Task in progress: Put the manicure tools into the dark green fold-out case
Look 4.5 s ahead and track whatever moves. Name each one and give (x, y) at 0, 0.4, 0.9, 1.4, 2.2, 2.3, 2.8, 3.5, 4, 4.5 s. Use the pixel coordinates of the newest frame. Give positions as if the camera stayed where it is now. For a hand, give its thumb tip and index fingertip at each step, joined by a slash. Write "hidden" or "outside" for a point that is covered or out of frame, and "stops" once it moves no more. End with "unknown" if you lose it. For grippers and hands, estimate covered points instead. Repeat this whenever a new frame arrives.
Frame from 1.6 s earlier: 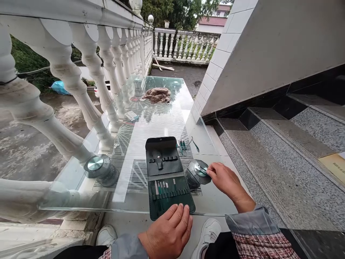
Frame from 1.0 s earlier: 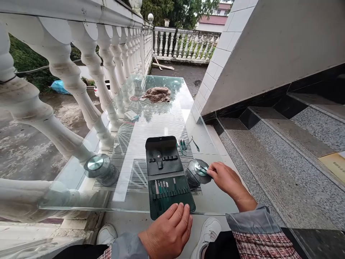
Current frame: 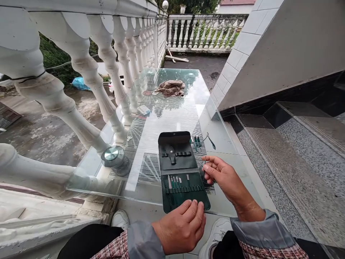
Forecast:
thin metal manicure pick: (205, 165) (199, 175) (197, 176) (196, 175) (195, 174) (195, 173) (194, 171) (194, 175) (196, 180) (197, 183)
right hand: (203, 165)/(201, 160) (197, 168)/(197, 166) (195, 168)/(195, 167) (194, 169)/(194, 169) (195, 170)/(195, 171) (194, 170)/(195, 171) (195, 171)/(192, 164) (192, 166)/(191, 167) (194, 169)/(195, 173) (200, 176)/(194, 176)

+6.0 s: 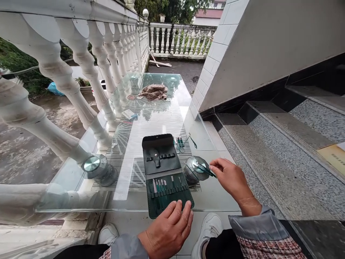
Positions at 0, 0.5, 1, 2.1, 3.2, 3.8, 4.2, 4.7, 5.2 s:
slim green manicure tool: (205, 169) (203, 168) (204, 168) (186, 172) (182, 173) (183, 179) (184, 182) stops
right hand: (211, 166)/(211, 167) (208, 168)/(208, 172) (209, 166)/(209, 170) (185, 172)/(183, 161) (181, 171)/(176, 162) (179, 171)/(177, 174) (182, 172)/(179, 176) (183, 177)/(178, 180) (184, 176)/(178, 174)

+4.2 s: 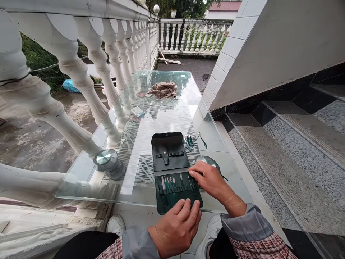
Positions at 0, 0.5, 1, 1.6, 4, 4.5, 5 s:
left hand: (196, 228)/(203, 214) (195, 229)/(202, 214) (195, 229)/(202, 215) (197, 237)/(201, 220) outside unknown
right hand: (191, 171)/(188, 175) (193, 176)/(187, 178) (194, 175)/(187, 172) (185, 178)/(179, 175) unknown

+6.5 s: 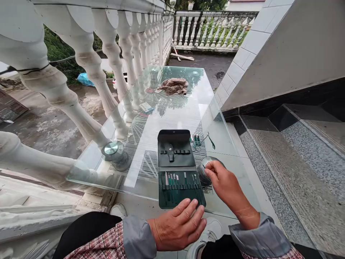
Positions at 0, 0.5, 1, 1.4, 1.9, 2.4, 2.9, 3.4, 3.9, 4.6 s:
dark green fold-out case: (178, 168) (179, 169) (179, 169) (179, 169) (179, 169) (179, 169) (178, 169) (179, 169) (187, 165) (186, 164)
thin metal manicure stick: (205, 168) (199, 170) (198, 172) (195, 170) (193, 171) (192, 172) (191, 173) (190, 177) (196, 178) (197, 177)
left hand: (196, 235)/(206, 224) (194, 229)/(203, 215) (194, 228)/(203, 216) (195, 230)/(204, 217) (196, 234)/(206, 221) (195, 233)/(205, 220) stops
right hand: (207, 170)/(206, 170) (199, 171)/(196, 160) (198, 168)/(197, 162) (196, 166)/(196, 160) (192, 165)/(190, 160) (192, 163)/(189, 160) (191, 169)/(186, 164) (192, 177)/(185, 173) (198, 173)/(193, 172) (201, 166)/(196, 165)

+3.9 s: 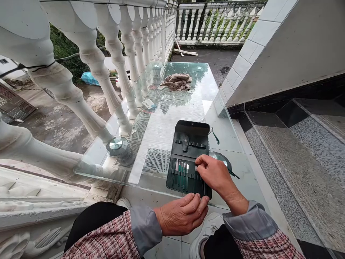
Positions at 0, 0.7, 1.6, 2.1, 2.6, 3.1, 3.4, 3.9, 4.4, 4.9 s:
thin metal manicure stick: (199, 171) (200, 171) (201, 175) (201, 177) stops
left hand: (198, 221)/(208, 210) (198, 222)/(208, 209) (200, 222)/(209, 209) (200, 222)/(209, 209) (201, 223)/(210, 210) (202, 221)/(211, 209) (202, 219)/(212, 208) (201, 219)/(212, 208) (204, 218)/(216, 205) (205, 219)/(216, 206)
right hand: (202, 167)/(197, 166) (205, 160)/(200, 159) (204, 161)/(205, 168) (203, 162)/(204, 169) (201, 164)/(200, 164) (200, 165)/(196, 165) (201, 166)/(199, 168) (213, 160)/(210, 158) (229, 165)/(228, 168) (225, 167)/(227, 172)

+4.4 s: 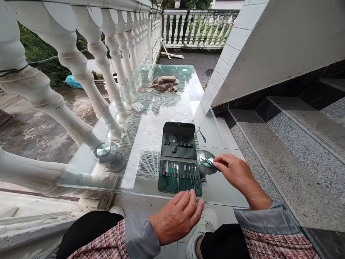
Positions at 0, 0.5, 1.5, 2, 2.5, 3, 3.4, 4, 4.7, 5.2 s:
slim green-handled manicure tool: (209, 162) (206, 164) (207, 164) (206, 165) (205, 165) (201, 165) (193, 166) (189, 163) (190, 164) (188, 170)
right hand: (215, 163)/(214, 165) (212, 164)/(214, 169) (212, 165)/(212, 168) (210, 165)/(210, 169) (209, 166)/(208, 169) (201, 163)/(198, 158) (191, 161)/(192, 158) (189, 161)/(186, 153) (191, 156)/(189, 156) (188, 157)/(187, 160)

